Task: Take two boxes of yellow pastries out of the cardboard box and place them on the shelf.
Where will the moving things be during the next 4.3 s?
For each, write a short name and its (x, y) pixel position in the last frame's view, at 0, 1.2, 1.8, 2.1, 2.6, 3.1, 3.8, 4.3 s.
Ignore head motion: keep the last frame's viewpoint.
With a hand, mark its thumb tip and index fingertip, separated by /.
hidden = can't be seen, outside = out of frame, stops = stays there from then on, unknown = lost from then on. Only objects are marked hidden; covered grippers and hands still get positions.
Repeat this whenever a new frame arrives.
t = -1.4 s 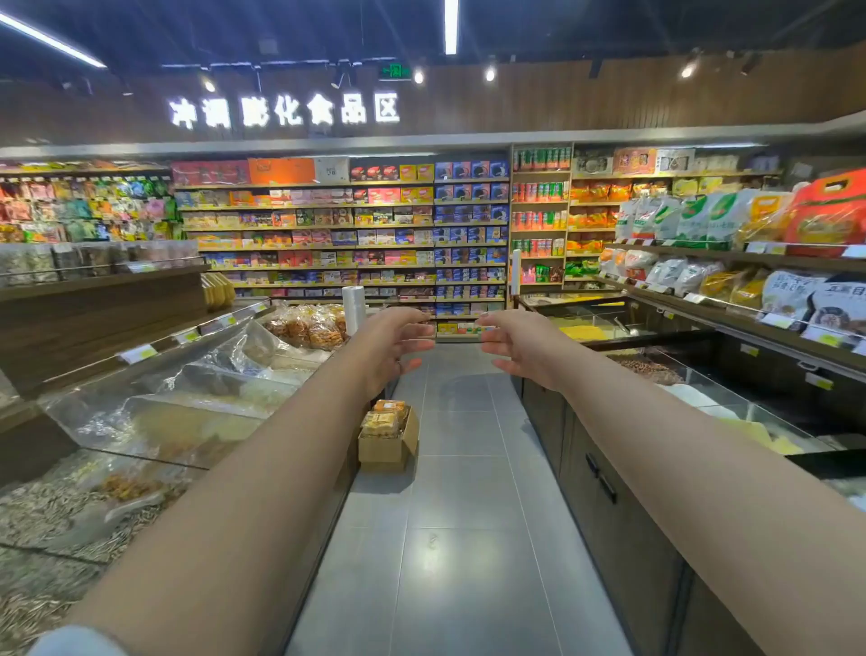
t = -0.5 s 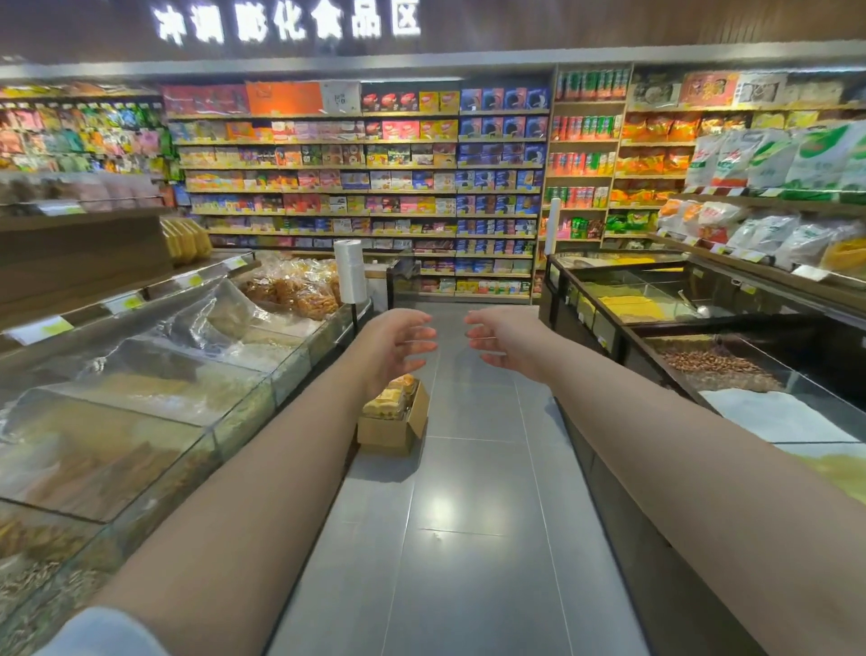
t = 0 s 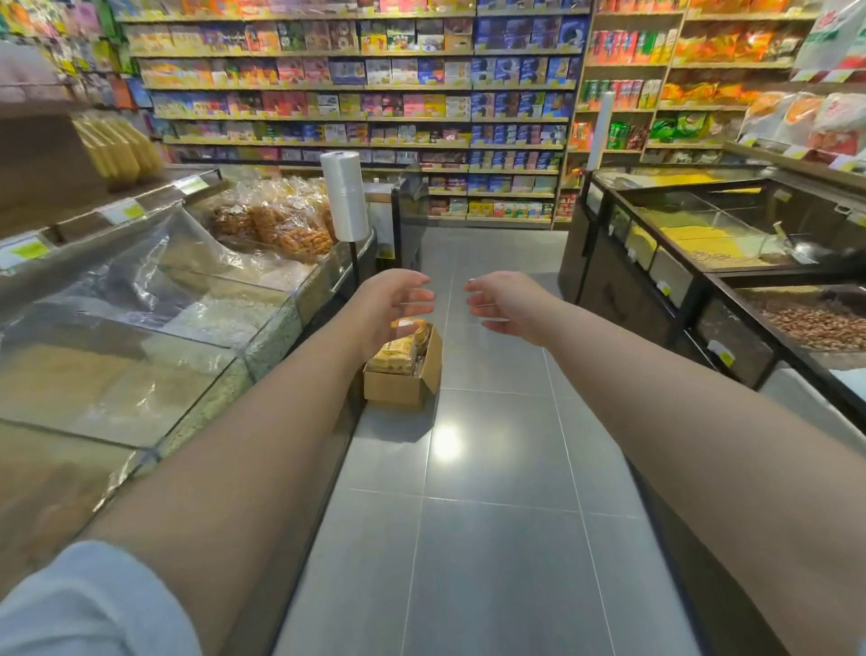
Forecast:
clear box of yellow pastries: (394, 353) (394, 353) (394, 353) (394, 353) (390, 349) (387, 367) (377, 374) (370, 379)
left hand: (426, 282)/(428, 279) (402, 253)/(402, 250) (399, 311)/(398, 310) (398, 349)/(397, 348) (395, 356)/(393, 362) (385, 368)/(382, 369) (378, 366)/(367, 363) (372, 372)/(360, 373)
right hand: (466, 282)/(464, 285) (424, 246)/(425, 246) (417, 307)/(417, 311) (414, 347)/(414, 349) (405, 355)/(409, 358) (408, 348)/(417, 352) (405, 355)/(411, 352) (400, 351)/(402, 355)

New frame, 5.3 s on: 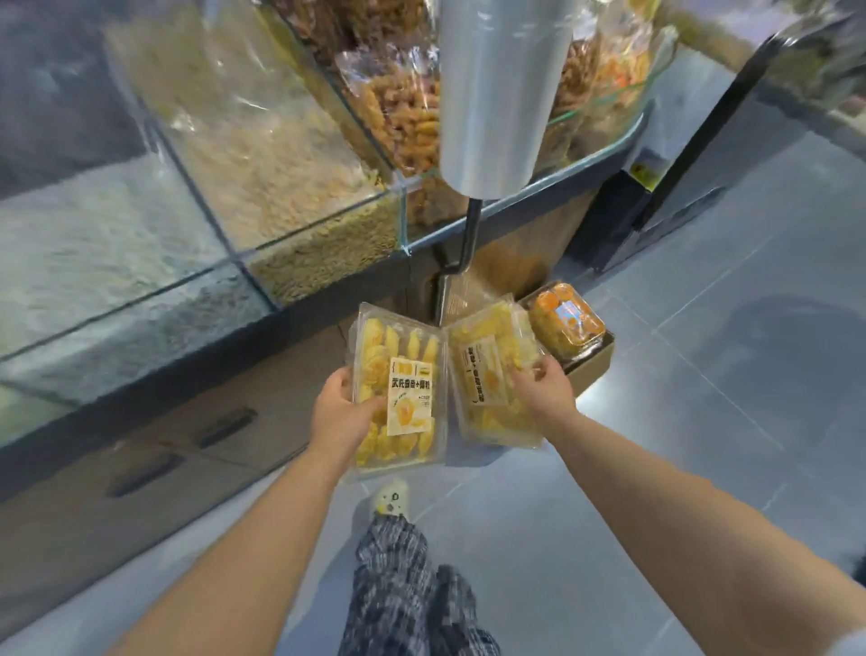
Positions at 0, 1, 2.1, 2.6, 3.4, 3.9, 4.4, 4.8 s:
clear box of yellow pastries: (398, 390) outside outside outside outside outside outside outside
clear box of yellow pastries: (495, 373) outside outside outside outside outside outside outside
left hand: (388, 395)/(365, 370) outside unknown
right hand: (511, 365)/(522, 366) outside outside outside outside outside outside outside

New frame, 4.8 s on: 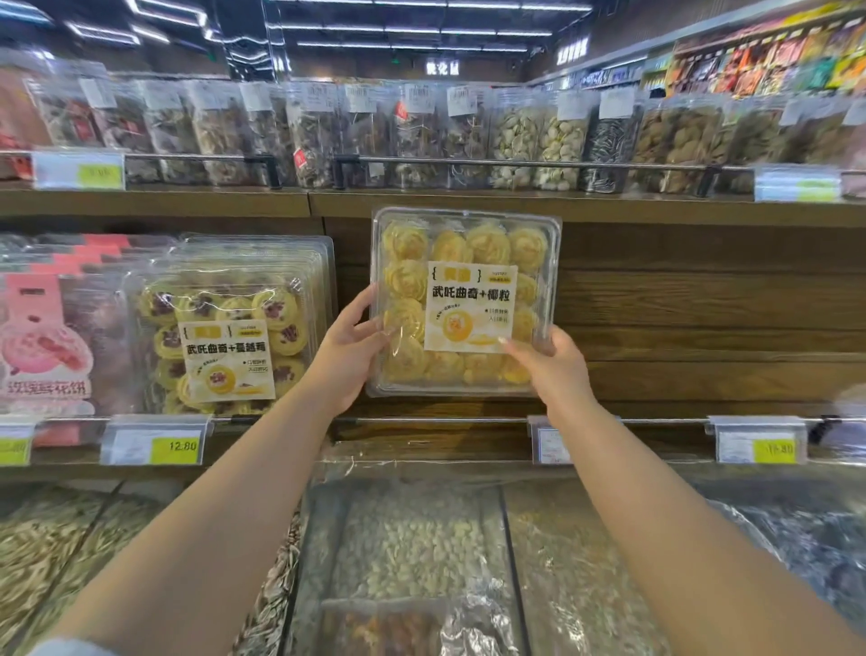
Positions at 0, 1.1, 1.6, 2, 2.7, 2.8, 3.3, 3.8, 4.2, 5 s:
clear box of yellow pastries: (463, 303) (442, 320) (436, 317) (444, 321) (444, 321) (444, 321) hidden hidden hidden hidden
left hand: (390, 332)/(389, 287) (416, 378)/(353, 297) (407, 375)/(336, 302) (400, 368)/(351, 321) outside outside unknown
right hand: (499, 340)/(529, 319) (472, 357)/(517, 286) (465, 350)/(512, 299) (491, 339)/(530, 314) outside unknown

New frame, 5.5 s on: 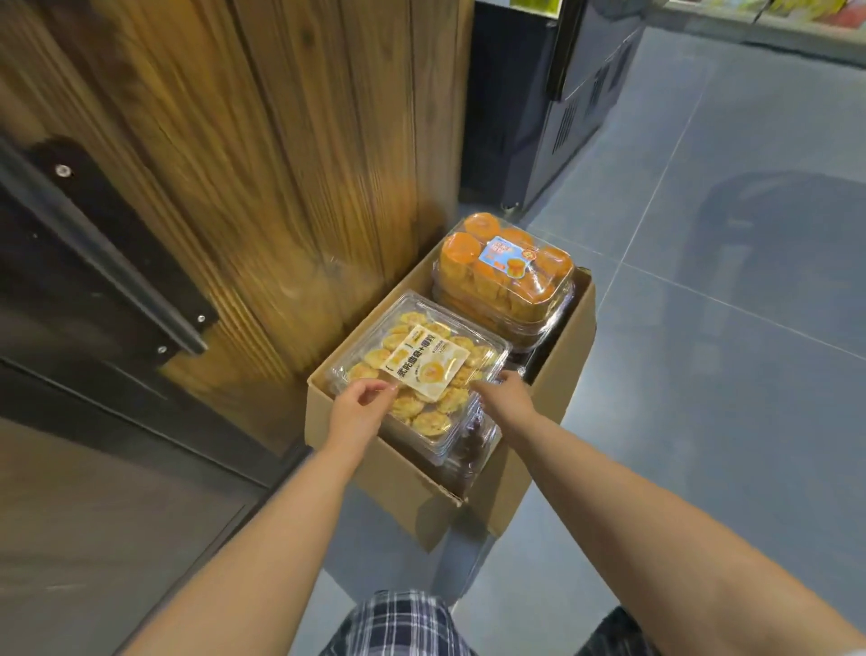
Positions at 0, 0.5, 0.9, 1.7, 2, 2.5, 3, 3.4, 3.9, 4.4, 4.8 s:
clear box of yellow pastries: (419, 368) (414, 361) (392, 310) (364, 319) (361, 315) (357, 300) (341, 250) hidden hidden hidden hidden
clear box of yellow pastries: hidden hidden (433, 422) (422, 382) (428, 386) (428, 379) (482, 341) hidden hidden hidden hidden
left hand: (396, 384)/(395, 385) (373, 371)/(340, 385) (395, 349)/(374, 335) (355, 365)/(319, 335) (357, 363)/(321, 333) (358, 349)/(321, 323) (319, 311)/(267, 282) unknown
right hand: (470, 381)/(498, 374) (462, 349)/(458, 362) (457, 334)/(449, 346) (456, 368)/(487, 344) (459, 362)/(494, 365) (452, 346)/(484, 336) (495, 318)/(531, 315) (769, 156)/(699, 168) unknown

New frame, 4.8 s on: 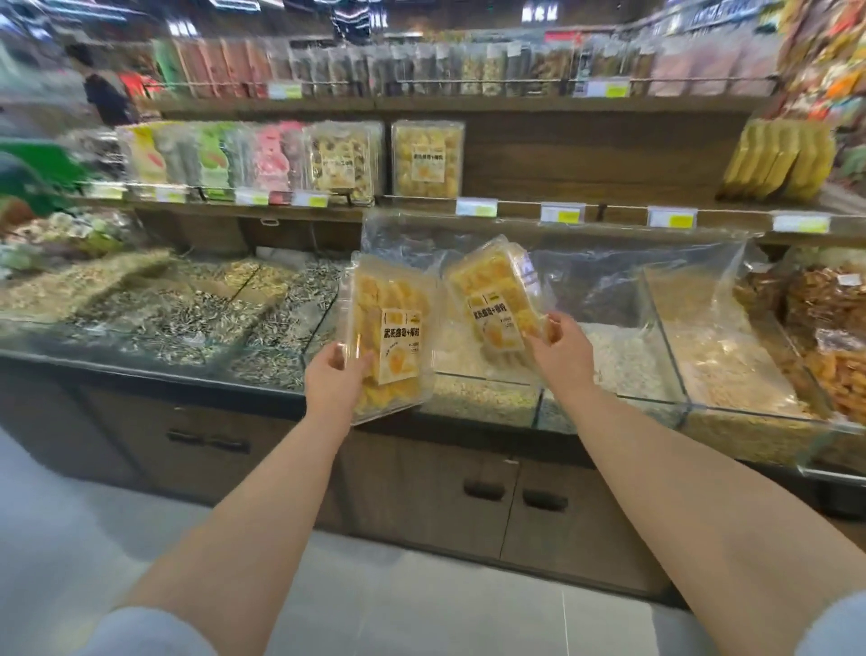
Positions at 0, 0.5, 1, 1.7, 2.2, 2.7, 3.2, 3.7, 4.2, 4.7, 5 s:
clear box of yellow pastries: (388, 338) (393, 235) (388, 213) (377, 218) (394, 221) (390, 207) (403, 167) (418, 147) (422, 156) (421, 166) (427, 170)
clear box of yellow pastries: (498, 308) (476, 197) (447, 143) (423, 144) (430, 166) (428, 165) (424, 126) stops
left hand: (370, 354)/(365, 349) (377, 248)/(374, 245) (373, 218)/(368, 212) (359, 223)/(360, 220) (370, 225)/(375, 223) (365, 213)/(372, 209) (380, 179)/(385, 166) (395, 150)/(392, 145) (401, 161)/(383, 147) (408, 164)/(388, 153) (410, 164)/(391, 154)
right hand: (524, 330)/(541, 314) (493, 215)/(506, 203) (460, 159)/(473, 149) (431, 158)/(439, 153) (440, 175)/(450, 174) (437, 182)/(454, 178) (445, 156)/(446, 163) (434, 164)/(457, 148) (433, 184)/(461, 157) (433, 179)/(461, 162) (446, 161)/(452, 161)

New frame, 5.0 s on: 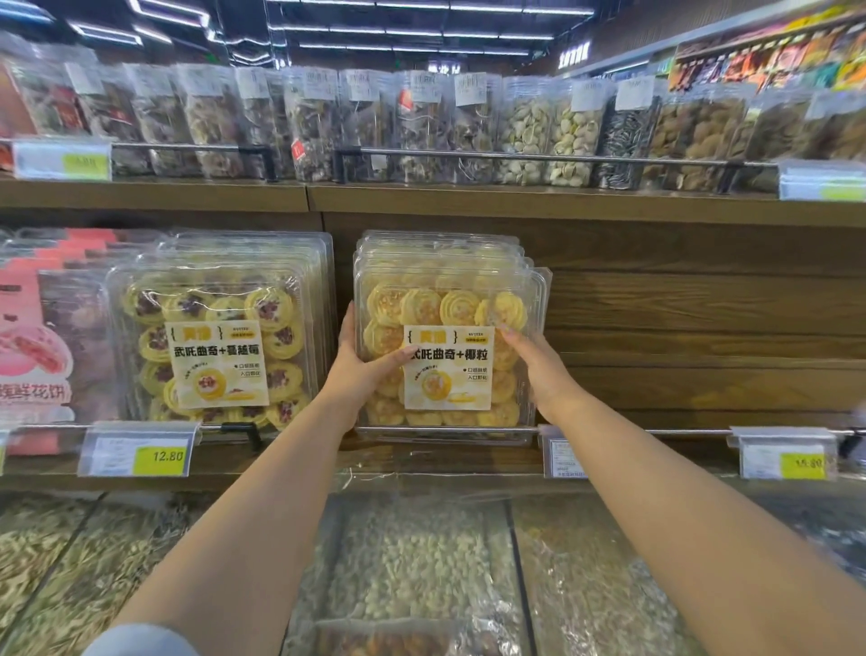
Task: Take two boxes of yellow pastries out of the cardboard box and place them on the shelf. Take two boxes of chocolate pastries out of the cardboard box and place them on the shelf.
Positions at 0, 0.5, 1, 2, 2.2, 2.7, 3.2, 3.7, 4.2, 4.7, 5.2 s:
left hand: (415, 346)/(356, 305) (408, 330)/(357, 310) (394, 359)/(329, 331) unknown
right hand: (497, 330)/(498, 319) (499, 320)/(497, 311) (523, 337)/(555, 335) unknown

